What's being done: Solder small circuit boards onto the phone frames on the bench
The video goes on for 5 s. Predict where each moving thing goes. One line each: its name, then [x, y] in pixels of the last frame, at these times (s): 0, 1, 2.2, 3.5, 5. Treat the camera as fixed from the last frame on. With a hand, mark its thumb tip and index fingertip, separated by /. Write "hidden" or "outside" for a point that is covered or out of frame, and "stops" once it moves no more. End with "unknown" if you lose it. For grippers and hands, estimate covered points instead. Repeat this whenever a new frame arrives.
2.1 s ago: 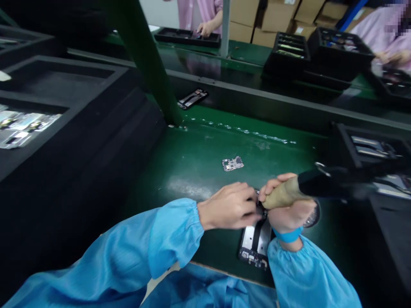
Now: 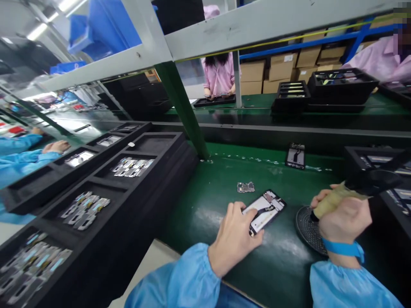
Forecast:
tape-wrapped electric screwdriver: [344, 193] [345, 193] [346, 192] [331, 196] [361, 197]
phone frame with flex cable: [263, 211] [266, 228] [268, 231] [271, 242] [277, 241]
small circuit board: [246, 187] [272, 203] [272, 208] [275, 219] [279, 217]
left hand: [262, 233]/[259, 212] [267, 206]/[271, 201] [269, 215]/[273, 208] [275, 229]/[281, 221] [273, 223]/[277, 218]
right hand: [354, 195]/[335, 189] [361, 196]/[335, 188] [361, 195]/[336, 188] [349, 205]/[317, 188] [383, 204]/[343, 190]

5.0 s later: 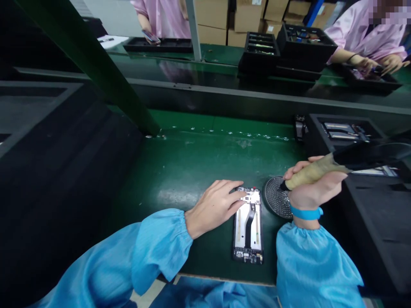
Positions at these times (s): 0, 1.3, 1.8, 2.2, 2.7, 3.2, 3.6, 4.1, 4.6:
tape-wrapped electric screwdriver: [328, 167] [336, 170] [328, 168] [308, 175] [282, 185] [345, 169] [327, 162] [310, 159] [303, 163]
phone frame with flex cable: [249, 225] [237, 226] [243, 225] [234, 228] [229, 230] [248, 222] [246, 141] [270, 114] [270, 114]
small circuit board: [249, 196] [245, 196] [247, 196] [245, 197] [239, 195] [247, 197] [244, 129] [253, 102] hidden
left hand: [243, 201]/[246, 195] [239, 199]/[239, 198] [239, 199]/[240, 198] [240, 200]/[241, 198] [241, 200]/[241, 197] [255, 271]/[258, 245] [245, 161]/[245, 158] [254, 145]/[259, 142] [346, 141]/[335, 127]
right hand: [348, 173]/[311, 161] [364, 180]/[315, 162] [348, 175]/[310, 162] unknown

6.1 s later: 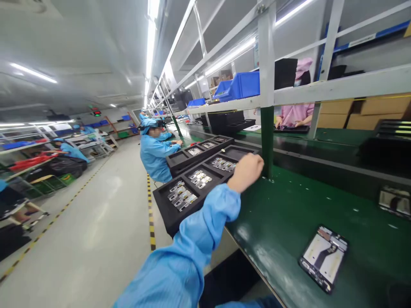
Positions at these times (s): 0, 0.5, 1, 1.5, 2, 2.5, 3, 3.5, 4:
phone frame with flex cable: [324, 258] [324, 258] [324, 258] [324, 258] [324, 258] [319, 260] [318, 261] [333, 297] outside
small circuit board: hidden hidden hidden [294, 205] [294, 204] [335, 238] [334, 241] [344, 266] [349, 276]
left hand: [260, 165]/[260, 166] [233, 165]/[229, 162] [229, 166]/[229, 162] [291, 199]/[303, 200] [291, 210]/[294, 207] [328, 237]/[336, 239] [327, 241]/[336, 243] [339, 267]/[345, 267] [346, 281]/[352, 280]

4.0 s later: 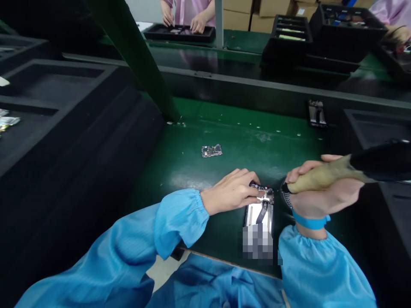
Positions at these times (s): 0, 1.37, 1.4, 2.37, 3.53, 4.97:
tape-wrapped electric screwdriver: [340, 170] [367, 167] [367, 167] hidden [377, 173] [305, 186]
small circuit board: [263, 195] [270, 193] [270, 193] [251, 195] [262, 192] [246, 193]
left hand: [261, 202]/[264, 196] [257, 189]/[260, 188] [256, 187]/[260, 186] [250, 180]/[259, 178] stops
right hand: [359, 178]/[327, 161] [385, 172]/[352, 160] [386, 172]/[352, 159] unknown

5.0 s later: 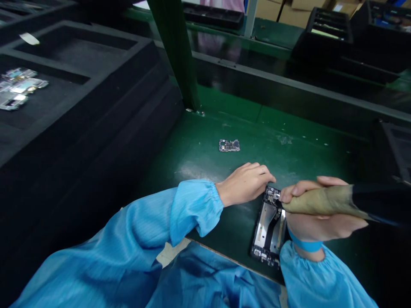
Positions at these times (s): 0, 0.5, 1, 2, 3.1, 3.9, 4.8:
tape-wrapped electric screwdriver: [340, 200] [325, 202] [346, 197] [381, 189] [355, 175] [359, 178] [366, 185]
phone frame with flex cable: [270, 228] [273, 230] [331, 256] [363, 129] stops
phone frame with flex cable: outside outside outside outside outside [257, 187] [255, 192]
small circuit board: [274, 197] [277, 195] [331, 216] [327, 101] hidden hidden hidden
small circuit board: [229, 145] [229, 145] [229, 145] [229, 145] [229, 145] [229, 145] [270, 168]
left hand: [265, 183]/[273, 182] [266, 184]/[273, 185] [261, 244]/[267, 236] [281, 167]/[286, 155] outside [262, 201]/[265, 182] [263, 172]/[271, 166]
right hand: [366, 217]/[321, 182] [332, 223]/[304, 189] unknown

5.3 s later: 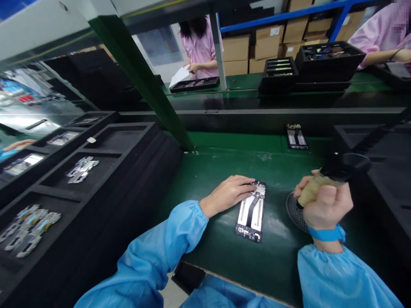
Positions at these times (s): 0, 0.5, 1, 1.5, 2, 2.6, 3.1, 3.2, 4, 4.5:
tape-wrapped electric screwdriver: [323, 181] [327, 184] [361, 195] [311, 186] [338, 185] [343, 179] [303, 188] [288, 186] [357, 181] [353, 180]
phone frame with flex cable: [251, 211] [252, 214] [263, 241] [263, 239] stops
small circuit board: [258, 188] [259, 190] [267, 211] stops
left hand: [252, 194]/[257, 189] [256, 200]/[260, 191] [267, 218]/[270, 212] [267, 219]/[271, 212] [267, 218]/[270, 211] [266, 218]/[270, 212] [253, 199]/[264, 197] stops
right hand: [325, 184]/[315, 177] [335, 186]/[321, 178] [373, 199]/[335, 180] [320, 189]/[301, 176] [346, 191]/[316, 175] [354, 183]/[327, 175] [325, 199]/[291, 177] [301, 197]/[278, 177] [379, 187]/[340, 174] [368, 185]/[338, 175]

